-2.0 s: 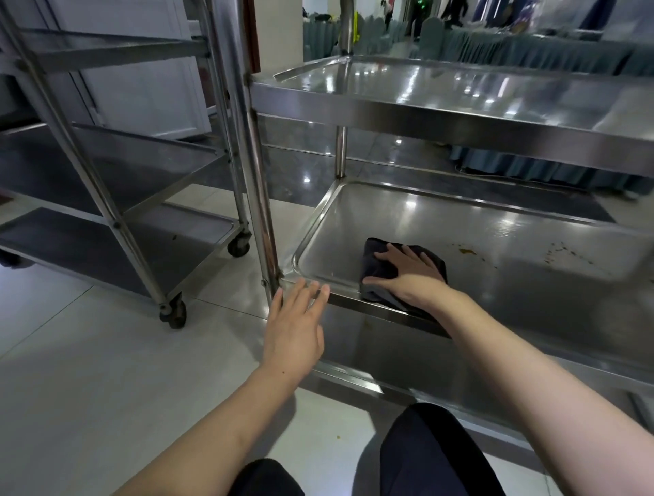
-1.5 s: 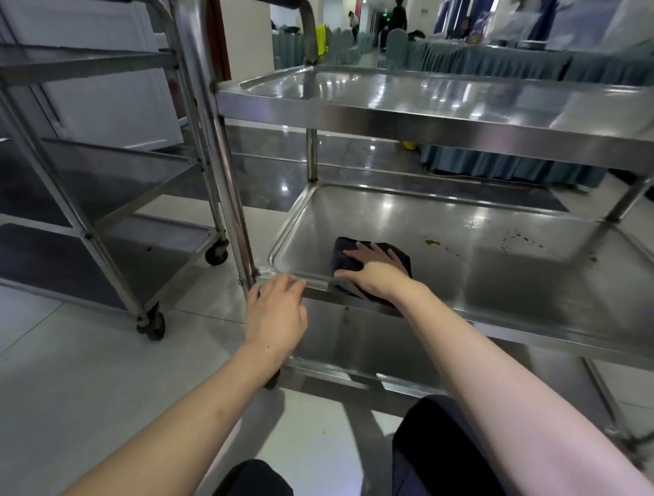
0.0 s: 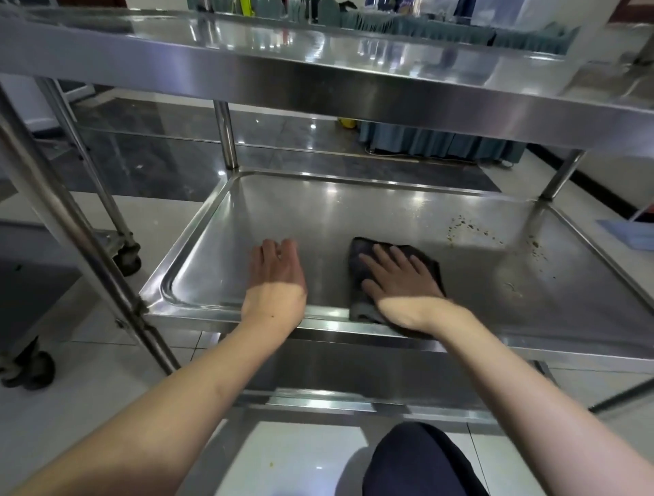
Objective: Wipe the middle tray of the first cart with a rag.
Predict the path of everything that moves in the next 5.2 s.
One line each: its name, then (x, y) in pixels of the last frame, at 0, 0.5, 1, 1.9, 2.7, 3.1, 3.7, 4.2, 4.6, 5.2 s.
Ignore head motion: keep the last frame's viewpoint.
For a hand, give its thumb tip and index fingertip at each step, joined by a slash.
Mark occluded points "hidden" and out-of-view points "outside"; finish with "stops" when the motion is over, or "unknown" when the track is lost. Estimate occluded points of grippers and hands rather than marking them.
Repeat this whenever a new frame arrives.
dark gray rag: (394, 283) (395, 237) (375, 278) (473, 298) (458, 245) (523, 290) (534, 262) (516, 297) (597, 313) (552, 246)
left hand: (280, 275)/(288, 258) (277, 285)/(285, 260) (279, 279)/(287, 261) (393, 269)/(395, 260) (431, 271)/(422, 270) (437, 269)/(423, 271) (442, 271)/(427, 274) (435, 278)/(429, 276) (513, 281)/(501, 281) (524, 290)/(502, 287)
right hand: (366, 277)/(363, 250) (373, 232)/(376, 217) (340, 270)/(353, 245) (449, 291)/(442, 266) (440, 240)/(431, 223) (495, 282)/(485, 257) (513, 253)/(508, 237) (489, 292)/(479, 265) (570, 307)/(557, 279) (529, 238)/(525, 223)

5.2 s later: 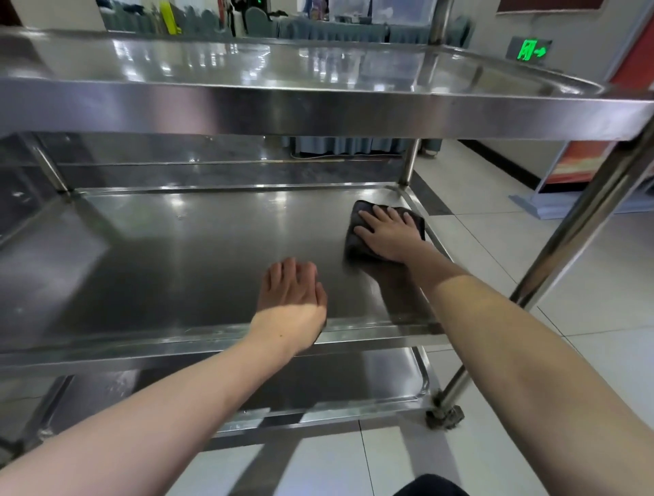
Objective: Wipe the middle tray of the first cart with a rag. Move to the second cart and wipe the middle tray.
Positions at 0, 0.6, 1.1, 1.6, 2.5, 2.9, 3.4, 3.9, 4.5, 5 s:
dark gray rag: (385, 232) (413, 271) (411, 259) (384, 263) (379, 328) (335, 346) outside hidden hidden outside
left hand: (314, 286)/(306, 284) (313, 290)/(305, 289) (312, 288)/(305, 285) (303, 282)/(296, 282) (288, 270)/(289, 274) (244, 281)/(253, 285) outside/(36, 315) unknown
right hand: (358, 228)/(363, 213) (380, 267)/(381, 243) (380, 253)/(383, 231) (352, 261)/(357, 238) (336, 323)/(343, 291) (302, 344)/(303, 325) (185, 430)/(207, 370) unknown

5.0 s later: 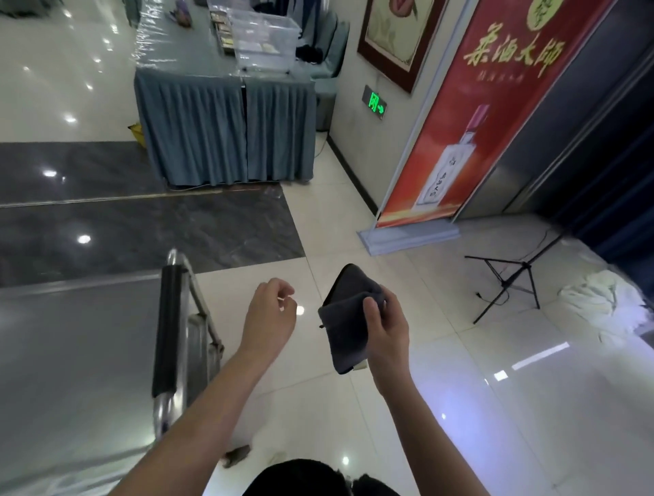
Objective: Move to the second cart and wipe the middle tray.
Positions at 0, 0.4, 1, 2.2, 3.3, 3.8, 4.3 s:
dark gray rag: (349, 317) (297, 218) (214, 148) outside (54, 275) (67, 320) (84, 341)
left hand: (286, 300)/(293, 293) (244, 232)/(249, 225) (176, 180)/(175, 173) outside (112, 280)/(108, 288) (127, 306)/(125, 315) (139, 317)/(138, 323)
right hand: (369, 301)/(366, 289) (307, 206)/(301, 199) (212, 135)/(207, 138) outside (35, 278)/(40, 280) (47, 320)/(47, 328) (92, 338)/(96, 354)

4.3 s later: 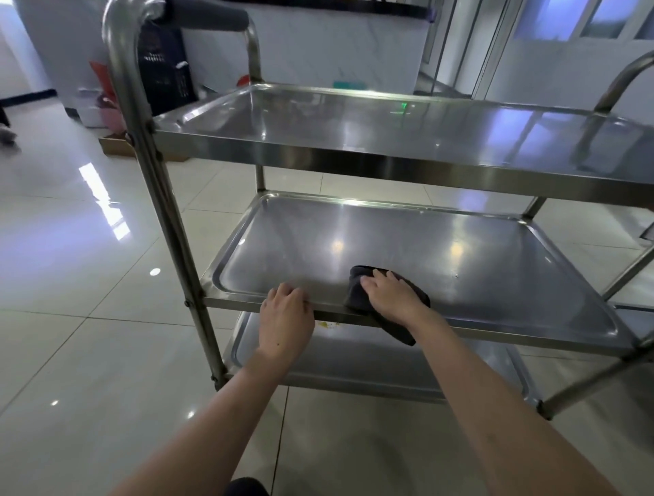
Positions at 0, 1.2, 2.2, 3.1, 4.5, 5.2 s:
dark gray rag: (387, 301) (314, 280) (321, 262) (290, 246) (262, 268) (270, 297)
left hand: (302, 301)/(307, 303) (261, 305)/(253, 309) (251, 309)/(251, 303) (248, 310)/(248, 310) (240, 336)/(246, 307) (235, 342)/(240, 322)
right hand: (367, 272)/(364, 275) (291, 273)/(291, 259) (296, 255)/(297, 240) (265, 242)/(265, 235) (239, 261)/(227, 258) (248, 294)/(230, 292)

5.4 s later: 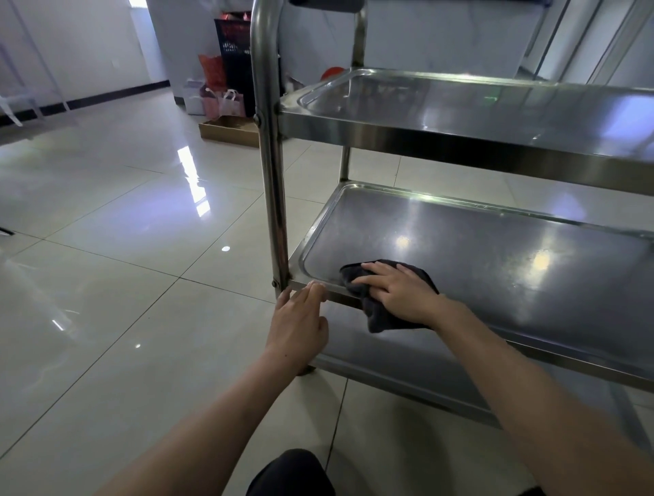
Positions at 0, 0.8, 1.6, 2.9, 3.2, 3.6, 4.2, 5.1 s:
dark gray rag: (389, 294) (376, 294) (526, 336) (558, 302) (469, 273) (571, 296) (505, 303) (587, 314)
left hand: (317, 318)/(326, 300) (332, 317)/(343, 301) (441, 277)/(440, 263) (433, 278)/(441, 266) (434, 290)/(438, 269) (427, 293)/(441, 267) (433, 292)/(443, 266) (537, 301)/(534, 286)
right hand: (372, 286)/(351, 284) (357, 283)/(339, 279) (497, 314)/(482, 298) (531, 281)/(524, 264) (449, 256)/(441, 242) (544, 274)/(542, 260) (479, 283)/(477, 267) (560, 290)/(551, 271)

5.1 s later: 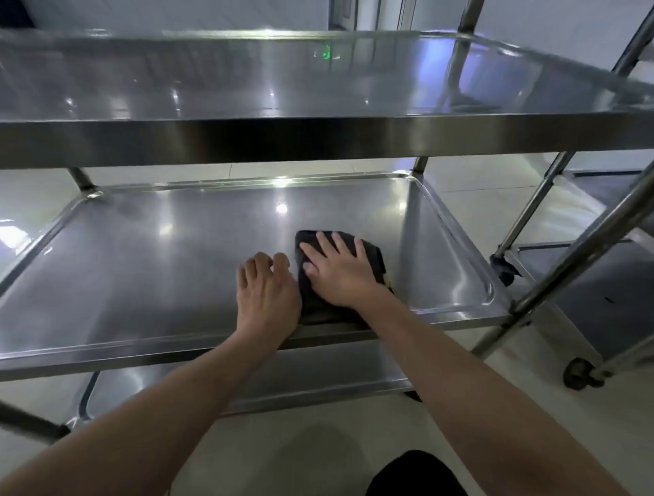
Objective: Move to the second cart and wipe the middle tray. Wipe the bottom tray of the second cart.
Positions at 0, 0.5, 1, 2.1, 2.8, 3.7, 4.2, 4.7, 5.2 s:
dark gray rag: (340, 274) (404, 285) (409, 224) (447, 272) (449, 268) (443, 283) (342, 332) (206, 375) (204, 423)
left hand: (284, 281)/(282, 265) (286, 279)/(285, 266) (291, 282)/(291, 269) (294, 284)/(293, 270) (291, 280)/(290, 265) (289, 278)/(289, 262) (248, 295)/(256, 285) (91, 404)/(106, 391) (81, 457)/(96, 443)
right hand: (308, 260)/(305, 240) (371, 277)/(367, 254) (385, 214)/(385, 205) (417, 259)/(417, 241) (420, 256)/(415, 238) (414, 276)/(409, 255) (311, 320)/(302, 306) (178, 376)/(176, 350) (222, 400)/(227, 382)

